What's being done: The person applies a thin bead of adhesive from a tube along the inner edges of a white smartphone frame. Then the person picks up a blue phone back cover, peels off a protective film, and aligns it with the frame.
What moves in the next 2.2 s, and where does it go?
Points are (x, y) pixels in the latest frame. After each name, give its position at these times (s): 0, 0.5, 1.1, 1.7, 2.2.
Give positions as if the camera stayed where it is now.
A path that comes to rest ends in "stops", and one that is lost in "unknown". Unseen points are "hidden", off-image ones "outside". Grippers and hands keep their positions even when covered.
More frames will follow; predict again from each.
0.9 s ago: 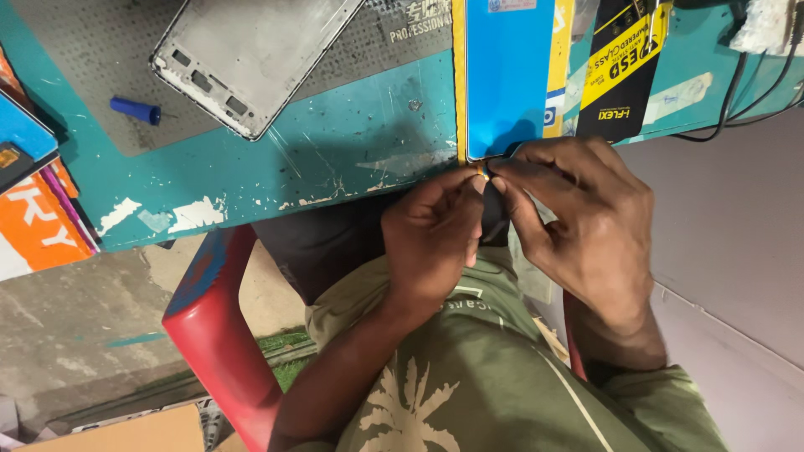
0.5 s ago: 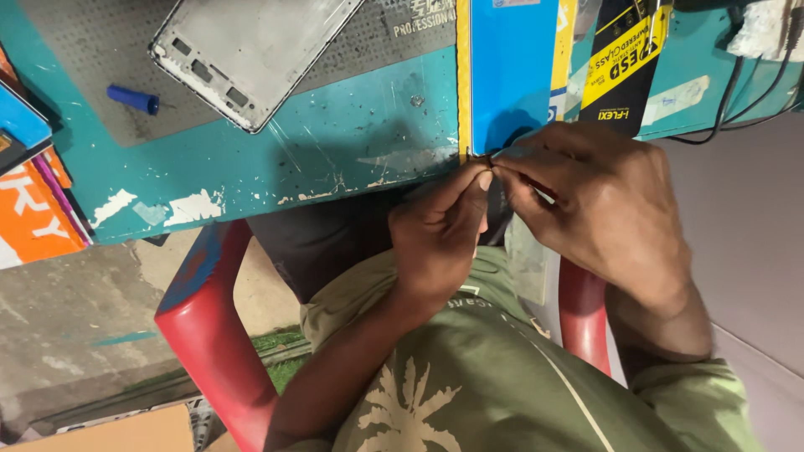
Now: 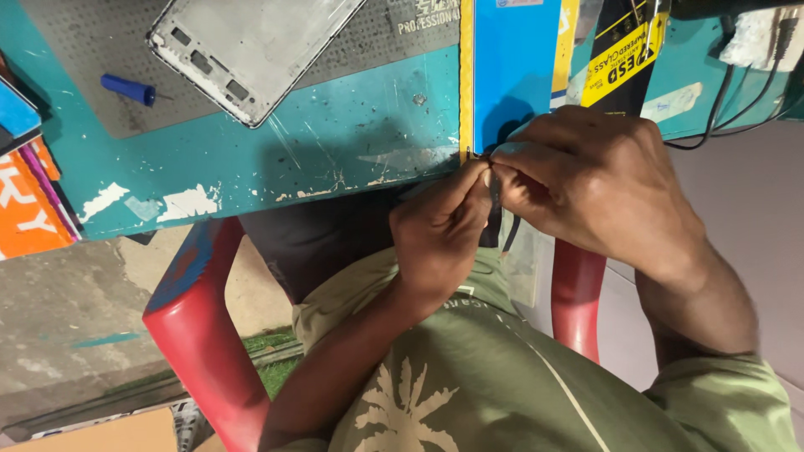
thin black flexible strip: (511, 231) (505, 220) (503, 219) (495, 188) (499, 200)

